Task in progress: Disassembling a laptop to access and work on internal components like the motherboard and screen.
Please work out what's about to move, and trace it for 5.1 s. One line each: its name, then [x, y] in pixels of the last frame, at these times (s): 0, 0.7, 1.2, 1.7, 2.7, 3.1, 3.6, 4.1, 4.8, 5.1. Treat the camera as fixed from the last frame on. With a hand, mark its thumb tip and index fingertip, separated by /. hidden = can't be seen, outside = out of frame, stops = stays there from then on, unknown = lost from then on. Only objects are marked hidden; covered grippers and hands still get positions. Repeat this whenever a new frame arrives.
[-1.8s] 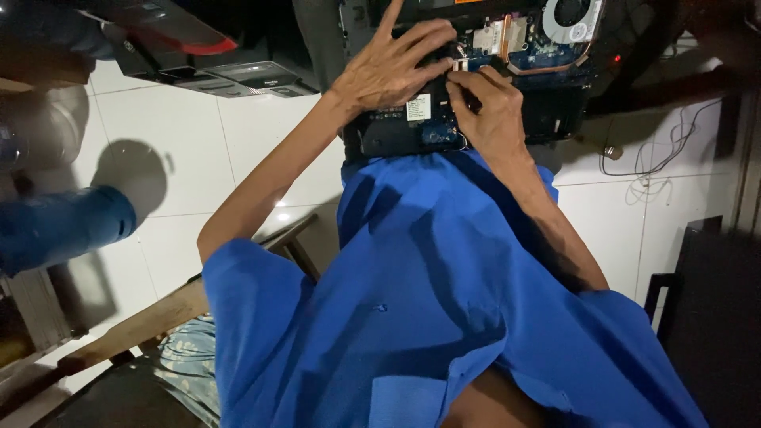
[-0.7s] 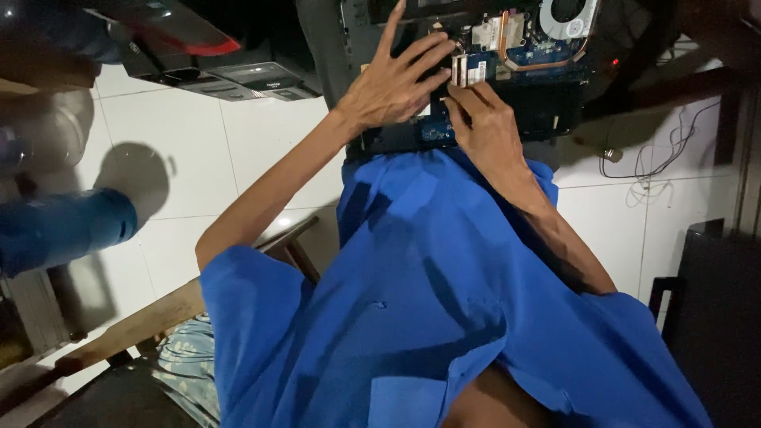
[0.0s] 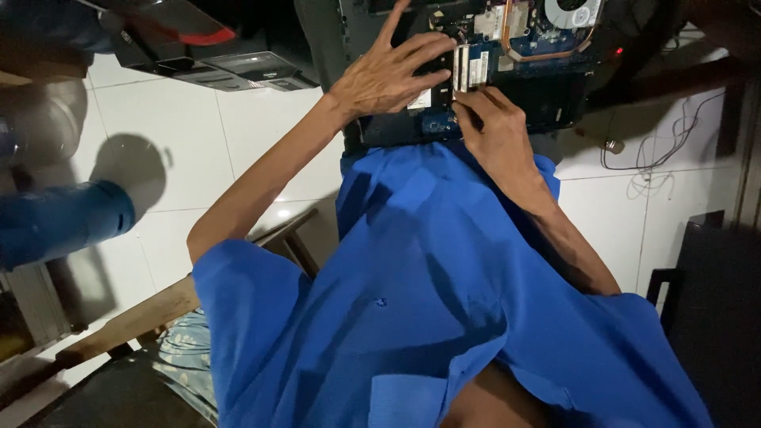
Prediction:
left hand: [425, 74]/[447, 71] [433, 77]/[449, 78] [431, 99]/[453, 95] [432, 112]/[455, 100] [435, 114]/[452, 105] [434, 112]/[454, 102] [434, 113]/[454, 96] [432, 113]/[450, 100] [449, 122]/[442, 117] [442, 119]/[440, 118]
right hand: [459, 111]/[455, 94] [456, 105]/[454, 98] [468, 125]/[465, 110] [464, 124]/[462, 111] [477, 127]/[474, 121] [472, 126]/[468, 114] [467, 130]/[460, 117] [471, 120]/[471, 115] [461, 116]/[462, 93] [468, 117]/[462, 98]

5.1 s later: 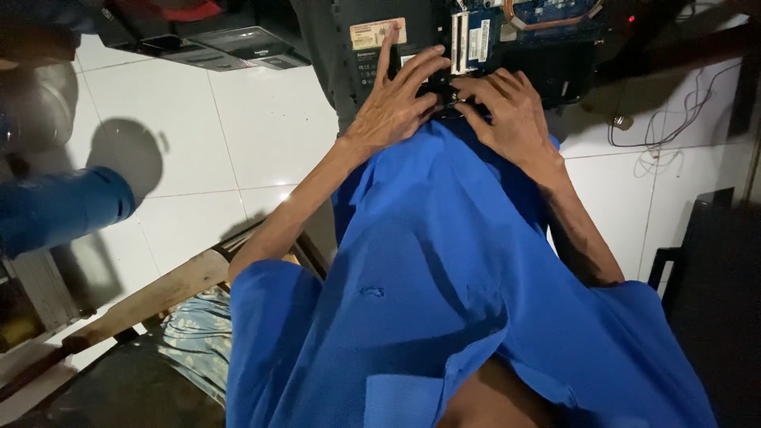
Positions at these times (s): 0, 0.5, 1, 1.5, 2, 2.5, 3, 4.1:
left hand: [436, 106]/[433, 105] [434, 115]/[429, 93] [430, 117]/[421, 88] [395, 115]/[376, 84] [420, 113]/[414, 99] [428, 111]/[431, 98] [428, 109]/[433, 98] [434, 107]/[430, 100]

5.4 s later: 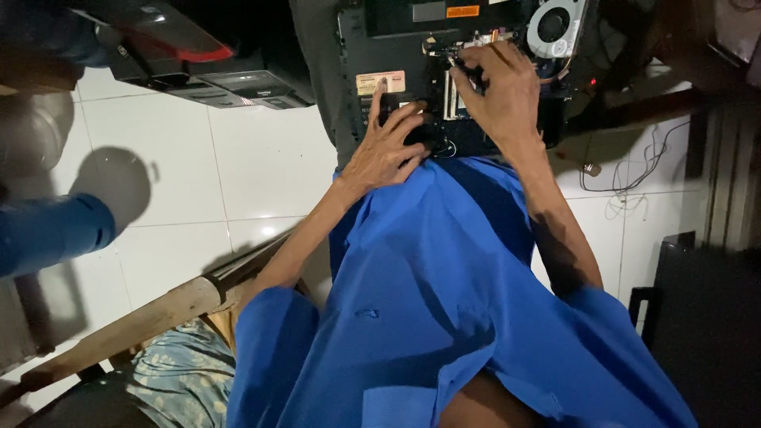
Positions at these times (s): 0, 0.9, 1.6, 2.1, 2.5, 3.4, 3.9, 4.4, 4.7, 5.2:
black laptop with exposed internals: [457, 71] [445, 72] [447, 70] [449, 72] [457, 75] [482, 79] [523, 26] [481, 79] [478, 94] [481, 88]
left hand: [425, 153]/[423, 155] [421, 62]/[424, 44] [430, 32]/[422, 10] [433, 16]/[425, 22] [436, 17]/[431, 12] [436, 10]/[412, 34] [420, 46]/[422, 48] [466, 149]/[472, 148] [476, 160]/[480, 160] [467, 152]/[467, 156]
right hand: [459, 71]/[462, 56] [453, 60]/[459, 63] [452, 61]/[459, 66] [452, 59]/[460, 65] [468, 72]/[475, 63] [597, 131]/[590, 122] unknown

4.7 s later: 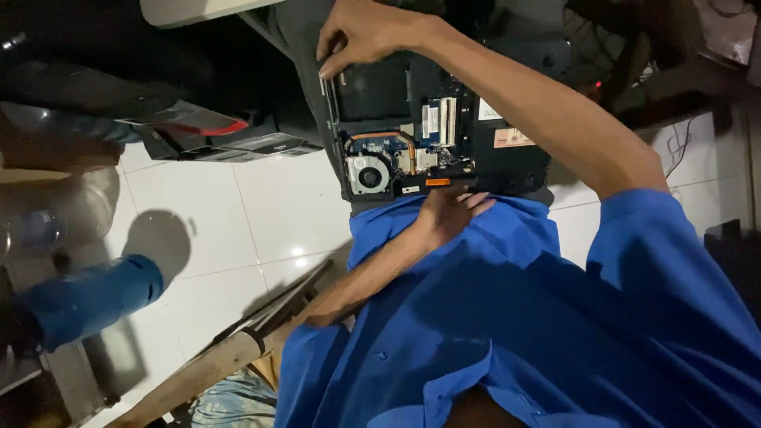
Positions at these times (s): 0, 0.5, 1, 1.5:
left hand: [461, 187]/[464, 187] [446, 183]/[445, 186] [419, 127]/[428, 127] [401, 53]/[406, 44]
right hand: [327, 75]/[324, 56] [364, 65]/[358, 48] [465, 29]/[460, 21] [452, 66]/[451, 46]

